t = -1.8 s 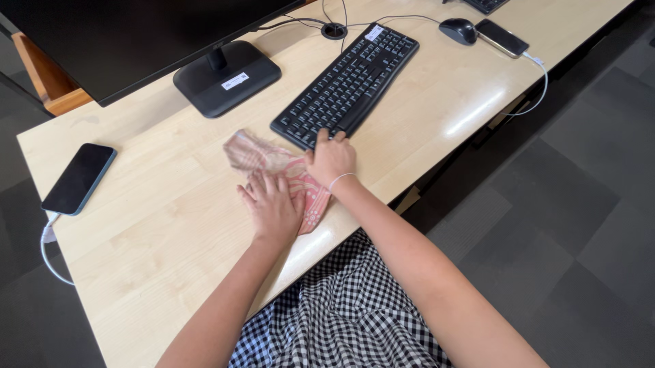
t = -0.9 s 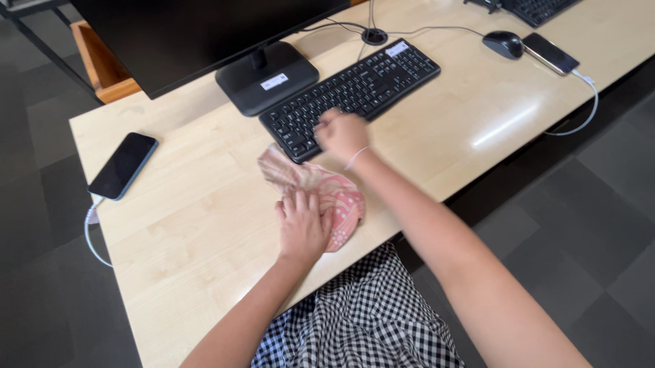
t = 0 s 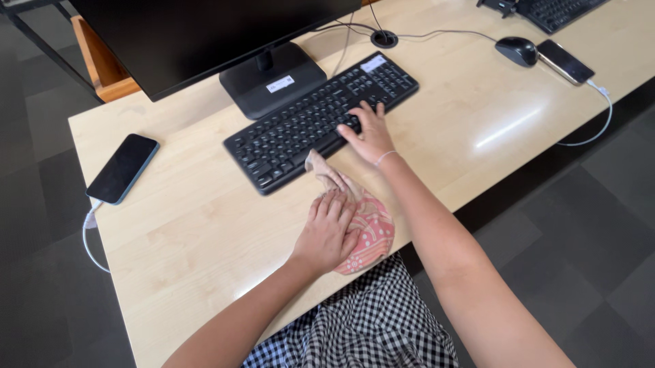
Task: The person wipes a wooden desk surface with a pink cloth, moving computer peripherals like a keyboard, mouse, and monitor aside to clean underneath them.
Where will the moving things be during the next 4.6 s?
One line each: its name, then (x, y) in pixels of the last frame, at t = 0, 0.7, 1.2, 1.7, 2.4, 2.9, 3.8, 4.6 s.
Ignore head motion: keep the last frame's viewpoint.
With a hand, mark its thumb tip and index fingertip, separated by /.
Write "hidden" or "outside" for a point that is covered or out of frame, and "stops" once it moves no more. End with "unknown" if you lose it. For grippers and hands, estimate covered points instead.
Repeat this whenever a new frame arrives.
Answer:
pink patterned cloth: (353, 218) (350, 210) (383, 155) (487, 147) (298, 222) (452, 160) (303, 238) (217, 253)
black keyboard: (321, 121) (302, 134) (294, 133) (293, 135) (298, 135) (295, 136) (288, 146) (293, 138)
left hand: (359, 232)/(353, 202) (268, 203)/(260, 183) (254, 196)/(241, 178) (256, 196)/(242, 177) (252, 192)/(242, 177) (252, 195)/(240, 177) (252, 207)/(251, 193) (242, 244)/(224, 214)
right hand: (341, 130)/(351, 114) (303, 223)/(320, 179) (350, 162)/(353, 138) (457, 132)/(471, 120) (265, 235)/(266, 201) (426, 154)/(435, 137) (265, 248)/(279, 211) (284, 217)/(279, 214)

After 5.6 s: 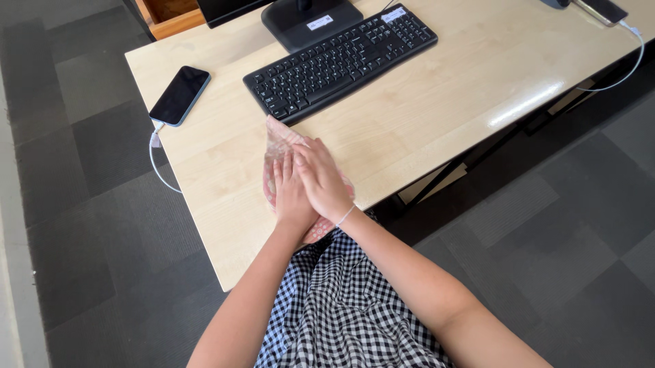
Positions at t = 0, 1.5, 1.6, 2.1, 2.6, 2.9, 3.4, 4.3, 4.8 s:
pink patterned cloth: (302, 181) (427, 132) (401, 146) (289, 189) (270, 151) (246, 125) (217, 160) (312, 194) (233, 209)
left hand: (326, 181)/(309, 151) (281, 162)/(281, 146) (291, 162)/(291, 145) (306, 172)/(288, 151) (294, 145)/(269, 116) (264, 124)/(245, 96) (240, 158)/(212, 136) (344, 212)/(327, 175) (250, 212)/(245, 179)
right hand: (301, 160)/(297, 146) (397, 129)/(415, 106) (372, 143)/(385, 118) (303, 142)/(290, 138) (327, 139)/(321, 139) (324, 138)/(318, 138) (325, 134)/(319, 140) (323, 138)/(318, 142) (322, 139)/(316, 145)

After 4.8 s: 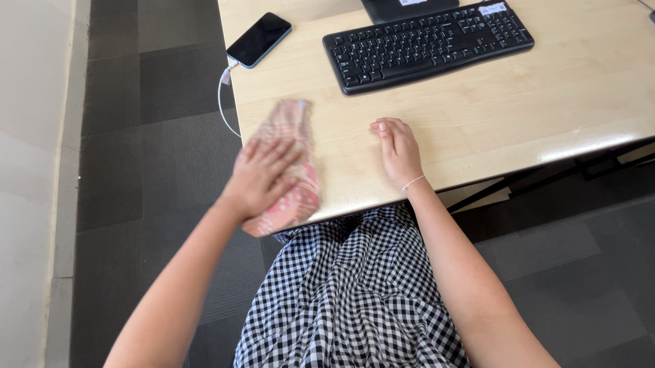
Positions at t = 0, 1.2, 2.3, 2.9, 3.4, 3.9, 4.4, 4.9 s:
pink patterned cloth: (281, 171) (282, 109) (325, 142) (274, 145) (276, 197) (276, 205) stops
left hand: (297, 177)/(298, 146) (303, 113)/(294, 83) (346, 146)/(336, 114) (299, 147)/(280, 120) (299, 204)/(282, 172) (298, 212)/(282, 180) (290, 209)/(280, 188) (290, 206)/(280, 184)
right hand: (382, 124)/(373, 130) (383, 122)/(373, 128) (382, 123)/(373, 129) (354, 148)/(368, 131) (341, 176)/(359, 158) (342, 173)/(357, 158) stops

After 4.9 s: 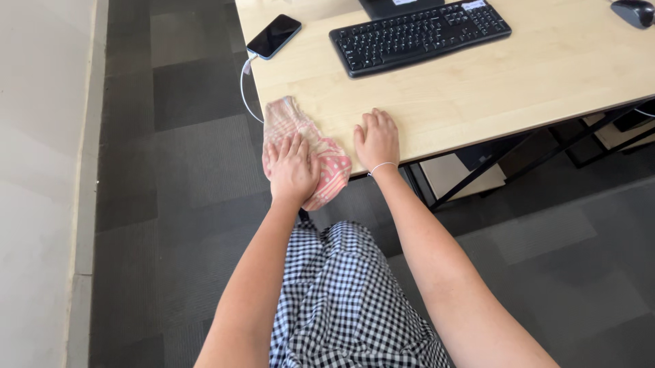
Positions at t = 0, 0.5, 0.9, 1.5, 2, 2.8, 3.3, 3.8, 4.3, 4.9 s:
pink patterned cloth: (303, 154) (303, 152) (302, 151) (310, 151) (323, 135) (325, 135) (330, 132) (330, 129) (411, 135) (317, 108)
left hand: (314, 155)/(303, 139) (315, 156)/(302, 133) (315, 155)/(302, 132) (319, 151)/(310, 135) (340, 138)/(326, 113) (344, 138)/(329, 114) (341, 136)/(332, 115) (346, 133)/(337, 110) (425, 145)/(424, 114) (320, 106)/(327, 100)
right hand: (358, 127)/(366, 115) (359, 126)/(365, 114) (355, 127)/(367, 110) (483, 120)/(488, 129) (465, 124)/(473, 138) (466, 122)/(475, 136) (468, 125)/(471, 135) (463, 129)/(466, 139) (466, 127)/(466, 132) (465, 129)/(481, 114)

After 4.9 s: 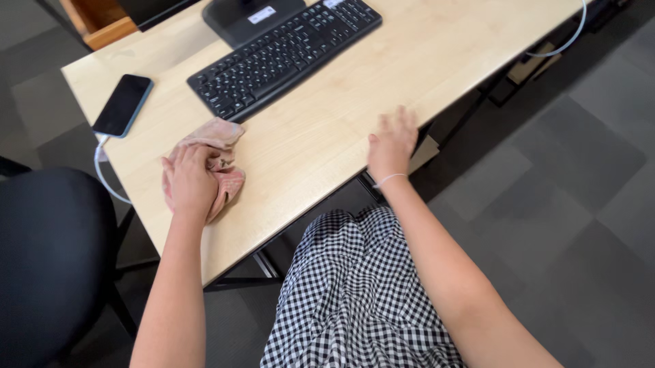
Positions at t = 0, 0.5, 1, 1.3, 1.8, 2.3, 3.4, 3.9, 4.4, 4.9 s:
pink patterned cloth: (205, 169) (199, 160) (191, 153) (221, 166) (227, 177) (222, 171) (188, 129) (182, 116) (156, 126) (157, 127)
smartphone in a blue case: (123, 105) (123, 105) (123, 105) (123, 105) (123, 105) (141, 116) (215, 181) stops
left hand: (206, 165)/(214, 154) (216, 150)/(206, 131) (207, 140)/(195, 118) (242, 160)/(231, 140) (152, 126)/(108, 103) (156, 136)/(111, 120) (199, 177)/(149, 157) (210, 120)/(199, 100) (174, 141)/(173, 115) (182, 161)/(180, 134)
right hand: (373, 140)/(384, 120) (332, 145)/(325, 121) (242, 161)/(252, 138) (232, 145)/(233, 131) (205, 193)/(215, 152) (200, 186)/(208, 148) (199, 98)/(198, 90) (278, 111)/(275, 107) (274, 109)/(273, 108) (271, 108)/(271, 109)

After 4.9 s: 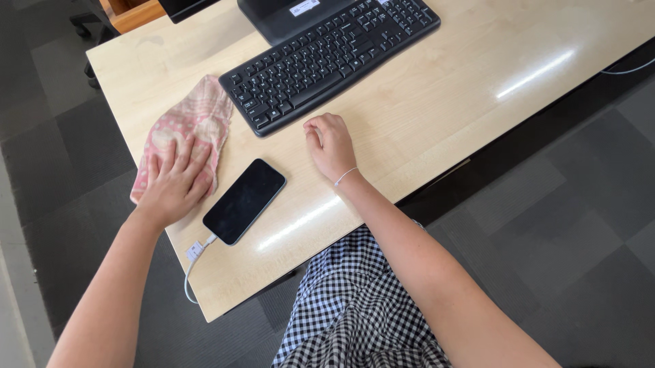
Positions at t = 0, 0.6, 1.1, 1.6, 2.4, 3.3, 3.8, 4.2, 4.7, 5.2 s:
pink patterned cloth: (184, 140) (195, 79) (182, 54) (132, 103) (153, 138) (372, 158) (311, 177) (393, 157) stops
left hand: (209, 178)/(208, 147) (210, 111)/(213, 87) (205, 55)/(199, 34) (166, 108)/(150, 93) (156, 187)/(155, 160) (367, 184)/(355, 147) (361, 170)/(354, 151) (378, 185)/(368, 158) stops
right hand: (309, 129)/(308, 129) (309, 130)/(310, 129) (312, 131)/(310, 131) (312, 133)/(311, 131) (316, 146)/(313, 141) (392, 140)/(393, 133) (316, 216)/(314, 175) (368, 194)/(370, 151) (367, 181)/(368, 148) (369, 181)/(371, 146)

